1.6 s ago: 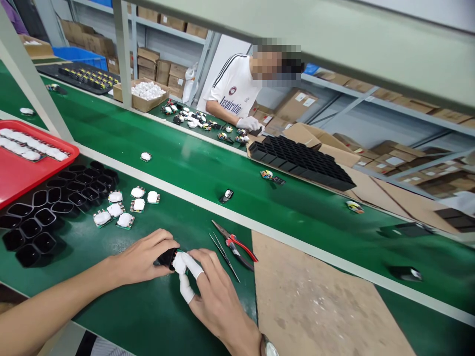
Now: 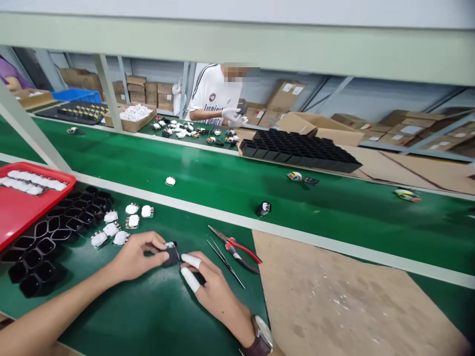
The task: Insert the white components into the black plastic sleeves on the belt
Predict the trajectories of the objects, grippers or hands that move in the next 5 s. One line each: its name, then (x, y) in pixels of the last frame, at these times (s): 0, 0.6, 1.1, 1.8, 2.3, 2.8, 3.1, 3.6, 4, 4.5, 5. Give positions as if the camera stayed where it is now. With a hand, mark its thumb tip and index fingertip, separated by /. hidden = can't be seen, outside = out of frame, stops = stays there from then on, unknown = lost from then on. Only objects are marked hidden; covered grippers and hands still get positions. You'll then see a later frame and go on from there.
black plastic sleeve: (170, 257) (149, 184) (186, 198) stops
white component: (170, 245) (149, 180) (187, 195) stops
black plastic sleeve: (31, 286) (30, 285) (30, 283) (142, 256) (166, 245) (166, 249) (165, 256) (164, 258) (160, 263) (159, 269) (167, 271)
white component: (170, 181) (170, 181) (187, 187) (178, 253) (185, 248) (181, 254) (163, 262) (158, 261) (156, 260) (157, 264) (165, 264)
metal tweezers: (226, 263) (226, 263) (226, 263) (226, 263) (226, 263) (226, 263) (226, 263) (226, 263) (226, 263) (226, 263) (214, 253)
left hand: (166, 251)/(162, 251) (148, 183)/(144, 178) (36, 286)/(36, 279) (144, 266)/(147, 267) (167, 264)/(170, 230) (167, 260)/(169, 229) (165, 263)/(171, 236) (163, 265)/(173, 238) (166, 272)/(173, 239) (164, 275)/(175, 253) (172, 278)/(179, 263)
right hand: (188, 271)/(180, 256) (189, 266)/(180, 253) (187, 193)/(189, 183) (190, 263)/(182, 238) (204, 269)/(186, 246) (193, 262)/(188, 245) (185, 269)/(175, 255) (185, 269)/(171, 256) (181, 273)/(172, 256) (179, 274)/(173, 259) (225, 266)/(217, 251)

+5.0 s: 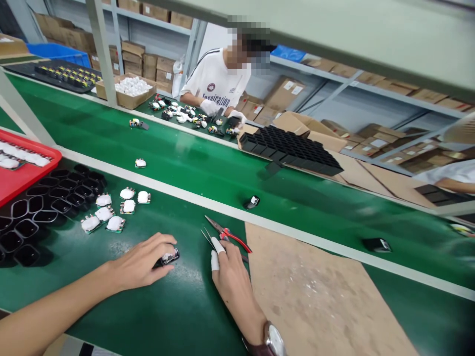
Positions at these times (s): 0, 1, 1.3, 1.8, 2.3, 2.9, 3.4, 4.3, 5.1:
black plastic sleeve: (165, 259) (163, 265) (163, 266) (164, 266) (163, 264) (166, 265) (171, 267) (178, 263) (168, 230)
white component: (169, 256) (167, 265) (168, 264) (169, 264) (168, 263) (171, 264) (173, 265) (180, 261) hidden
white component: (140, 163) (140, 163) (140, 163) (140, 163) (140, 163) (140, 163) (140, 163) (178, 225) (176, 226)
metal tweezers: (211, 242) (184, 264) (184, 263) (181, 271) (181, 264) (184, 263) (199, 250) hidden hidden
left hand: (170, 266)/(177, 252) (175, 290)/(171, 258) (174, 293)/(177, 258) (174, 291)/(181, 257) (173, 284)/(184, 249) (172, 280)/(182, 250) (165, 275)/(172, 262) (163, 269)/(178, 263) (165, 224)/(160, 223)
right hand: (221, 255)/(213, 241) (202, 279)/(191, 284) (204, 276)/(195, 284) (205, 281)/(195, 292) (208, 280)/(199, 288) (208, 274)/(196, 278) (212, 248)/(208, 233) (186, 238)/(185, 223) (209, 259)/(200, 245)

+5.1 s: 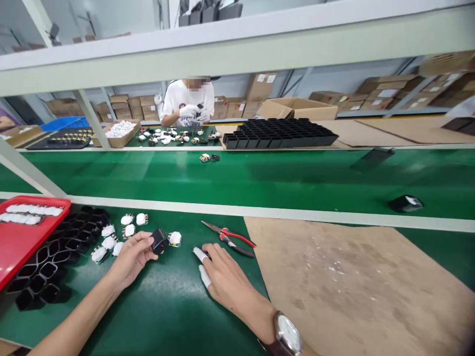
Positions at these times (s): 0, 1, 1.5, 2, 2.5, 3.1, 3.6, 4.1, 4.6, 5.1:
black plastic sleeve: (159, 242) (188, 208) stops
black plastic sleeve: (50, 294) (50, 294) (105, 281) (166, 253) (166, 261) (165, 264) (167, 263) (161, 269) (165, 264) (163, 276)
white component: (174, 238) (174, 238) (177, 250) (182, 254) (178, 261) (177, 262) (177, 263) (173, 264) (169, 260) (172, 274)
metal tweezers: hidden hidden (223, 259) (223, 259) (223, 259) (223, 259) (223, 259) (223, 259) (217, 251) (198, 263)
left hand: (155, 238)/(153, 239) (26, 270)/(22, 267) (97, 295)/(102, 292) (169, 266)/(168, 236) (166, 269)/(169, 240) (165, 270)/(171, 245) (167, 271)/(173, 248) (168, 276)/(171, 247) (161, 278)/(168, 256) (168, 288)/(170, 249)
right hand: (209, 264)/(196, 252) (186, 257)/(182, 242) (186, 256)/(174, 246) (189, 262)/(179, 248) (188, 269)/(175, 253) (186, 269)/(173, 259) (184, 270)/(175, 265) (178, 277)/(170, 266) (217, 262)/(213, 247) (208, 270)/(193, 257)

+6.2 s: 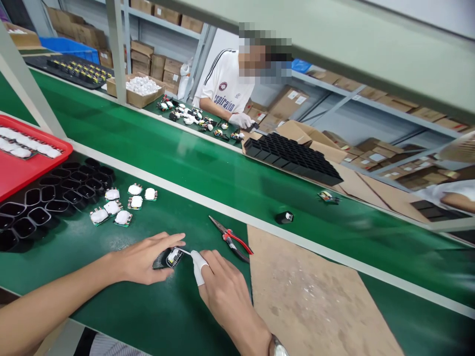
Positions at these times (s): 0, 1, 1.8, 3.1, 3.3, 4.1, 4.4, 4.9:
black plastic sleeve: (165, 259) (169, 255) (190, 256) (203, 245) (216, 255) (178, 175) stops
white component: (174, 257) (179, 254) (194, 253) (214, 252) (217, 252) (178, 172) stops
black plastic sleeve: (7, 240) (7, 240) (7, 240) (7, 240) (7, 240) (7, 240) (7, 240) (21, 263)
metal tweezers: (189, 253) (191, 258) (202, 246) (211, 240) (211, 241) (214, 242) (208, 241) (214, 251)
left hand: (168, 269)/(186, 234) (166, 262)/(185, 233) (174, 263)/(182, 255) (169, 225)/(159, 231) (174, 248)/(173, 249) (160, 160)/(156, 150) (8, 213)/(2, 205) (11, 277)/(15, 277)
right hand: (208, 266)/(199, 276) (212, 269)/(201, 276) (205, 256)/(199, 246) (220, 254)/(208, 247) (220, 254)/(208, 247) (221, 255)/(208, 243) (197, 261)/(184, 252) (130, 231)/(127, 229)

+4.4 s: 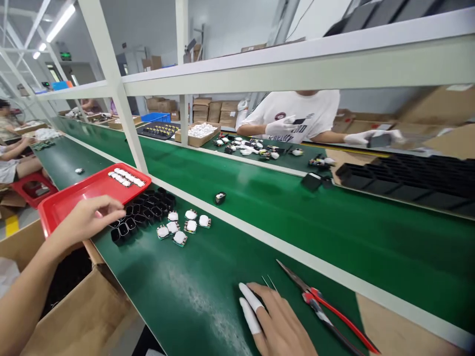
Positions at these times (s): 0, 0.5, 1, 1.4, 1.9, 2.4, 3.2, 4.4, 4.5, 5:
black plastic sleeve: (117, 236) (121, 250) (188, 267) (211, 263) (210, 267) (210, 277) (209, 278) (224, 196) (227, 196) (255, 217)
white component: (180, 238) (180, 240) (222, 289) (231, 300) (236, 301) (222, 284) (215, 278) (224, 193) (225, 193) (219, 197)
metal tweezers: (270, 285) (281, 299) stops
left hand: (127, 215)/(123, 211) (117, 256)/(117, 258) (189, 275)/(198, 274) (206, 276)/(227, 249) (212, 285)/(222, 251) (217, 296)/(222, 272) (216, 295)/(226, 278) (223, 196)/(222, 196) (223, 196)/(222, 195) (130, 226)/(126, 223)
right hand: (256, 310)/(239, 291) (185, 250)/(183, 247) (230, 305)/(219, 279) (241, 320)/(229, 288) (251, 323)/(237, 294) (237, 305)/(230, 281) (226, 299)/(221, 277) (303, 321)/(277, 285) (305, 320)/(277, 285) (239, 289)/(225, 274)

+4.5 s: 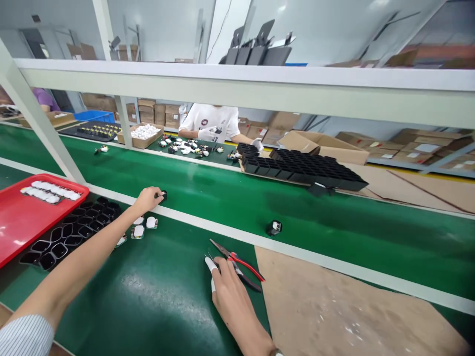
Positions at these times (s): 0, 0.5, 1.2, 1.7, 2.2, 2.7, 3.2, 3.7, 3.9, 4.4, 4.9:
black plastic sleeve: (161, 196) (169, 214) stops
white component: (160, 194) (242, 224) stops
black plastic sleeve: (47, 261) (57, 253) (76, 283) (153, 264) (157, 264) (157, 269) (158, 268) (158, 273) (161, 279) (155, 282) (165, 278)
white component: (122, 239) (122, 239) (134, 280) (173, 272) (175, 271) (168, 271) (167, 270) (166, 273) (165, 278) (166, 276) (169, 277)
left hand: (164, 196)/(163, 195) (52, 255)/(47, 253) (65, 294)/(69, 294) (147, 275)/(163, 254) (156, 277)/(162, 243) (154, 276)/(164, 246) (155, 276)/(164, 247) (157, 281)/(166, 249) (157, 288)/(168, 250) (155, 283)/(168, 271) (160, 284)/(167, 261)
right hand: (226, 280)/(208, 261) (181, 277)/(168, 269) (137, 287)/(125, 282) (178, 285)/(166, 264) (177, 278)/(172, 260) (179, 282)/(166, 268) (174, 278)/(163, 266) (171, 280)/(163, 269) (171, 284)/(162, 275) (186, 283)/(183, 264) (165, 288)/(159, 266)

